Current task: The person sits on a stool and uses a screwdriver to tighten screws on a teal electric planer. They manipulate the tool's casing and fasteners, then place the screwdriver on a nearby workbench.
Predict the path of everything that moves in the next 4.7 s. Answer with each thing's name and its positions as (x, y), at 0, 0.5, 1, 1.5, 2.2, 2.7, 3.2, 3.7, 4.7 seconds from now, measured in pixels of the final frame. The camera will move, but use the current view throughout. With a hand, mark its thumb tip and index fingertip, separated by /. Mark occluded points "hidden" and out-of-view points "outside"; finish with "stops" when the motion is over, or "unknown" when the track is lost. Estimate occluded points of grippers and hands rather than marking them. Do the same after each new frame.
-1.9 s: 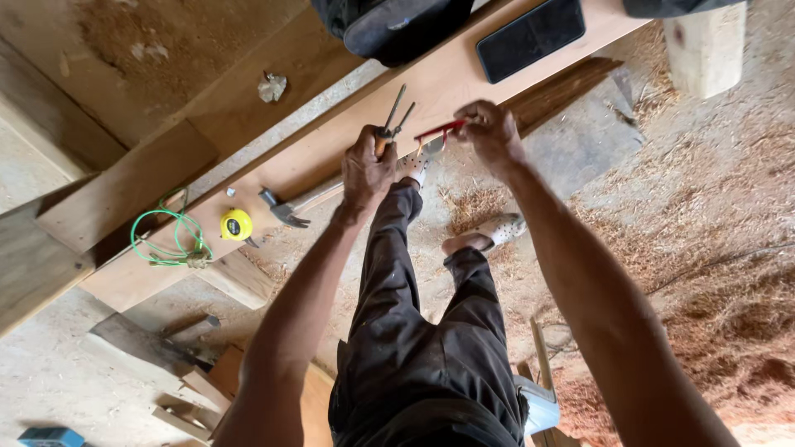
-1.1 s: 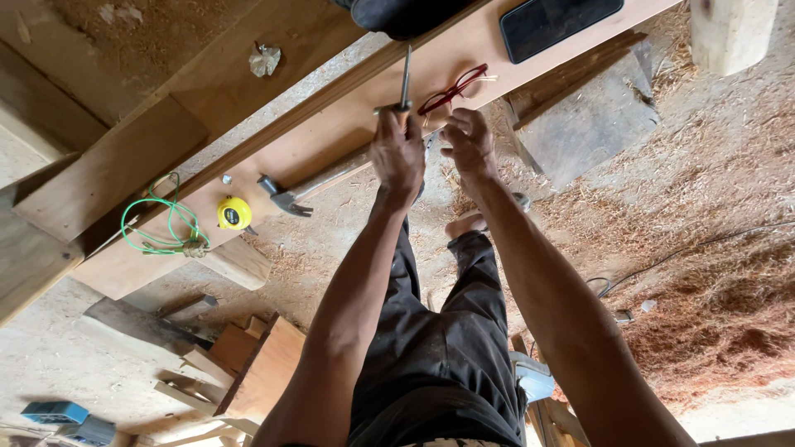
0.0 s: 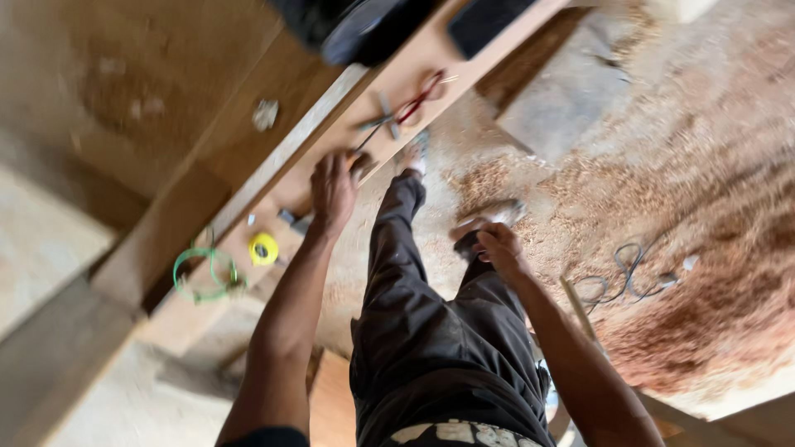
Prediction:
orange-handled screwdriver: (356, 153) (361, 177) hidden hidden hidden hidden hidden hidden hidden
white plastic chair: (547, 391) (547, 391) (547, 391) (555, 416) outside outside outside outside outside
left hand: (365, 161)/(352, 143) (399, 240)/(388, 226) (478, 314)/(477, 299) (533, 405)/(532, 390) outside outside/(547, 432) (541, 429)/(542, 413) (547, 444)/(548, 435) outside
right hand: (471, 222)/(470, 219) (533, 293)/(527, 282) (457, 406)/(449, 406) outside outside/(461, 437) outside/(376, 440) outside outside outside

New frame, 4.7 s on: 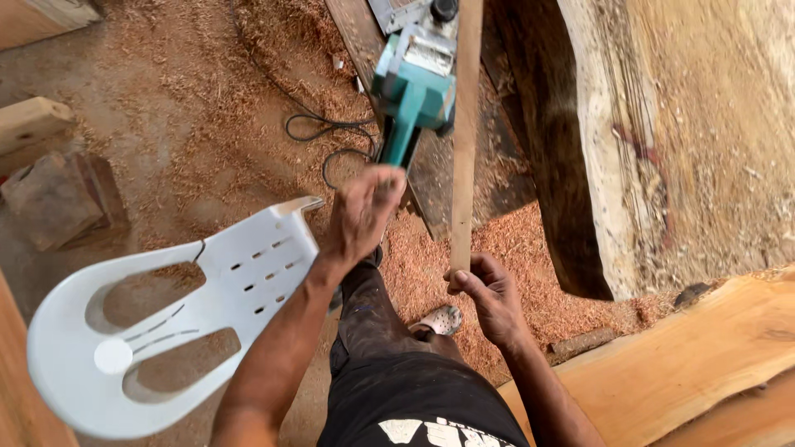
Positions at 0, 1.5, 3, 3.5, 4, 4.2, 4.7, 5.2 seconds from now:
thin wooden strip: (466, 130) outside outside (421, 16) (419, 32) (418, 34) (404, 23) (371, 41)
teal electric planer: (416, 81) (429, 67) (461, 129) (464, 115) (461, 79) (450, 51) (441, 74) (437, 66)
metal try square: (391, 15) outside outside stops
left hand: (394, 185)/(402, 185) (416, 32)/(422, 16) outside (385, 67)/(387, 51) (358, 71)/(374, 52) (356, 79)/(368, 47) (340, 52)/(344, 41) (411, 218)/(420, 191)
right hand: (459, 275)/(456, 266) (415, 139)/(423, 146) (445, 196)/(450, 203) (451, 187)/(459, 193) (450, 163)/(460, 174) (446, 136)/(457, 146) (438, 150)/(449, 157) (419, 138)/(431, 144)

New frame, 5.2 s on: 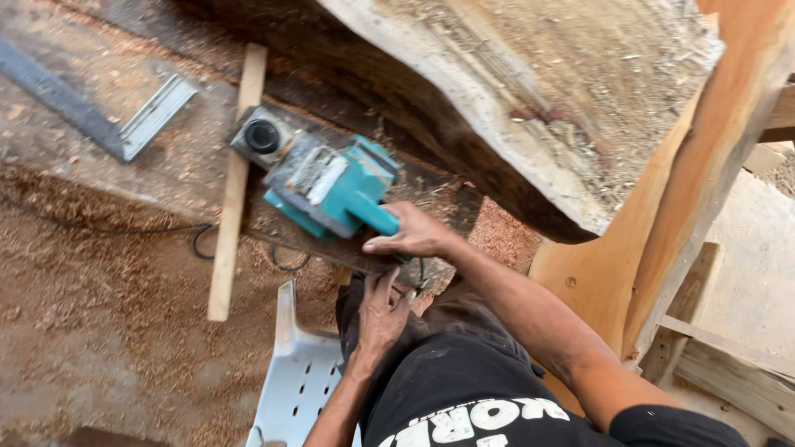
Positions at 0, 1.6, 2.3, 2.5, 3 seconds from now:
right hand: (366, 249)/(372, 230) (361, 233)/(369, 218) stops

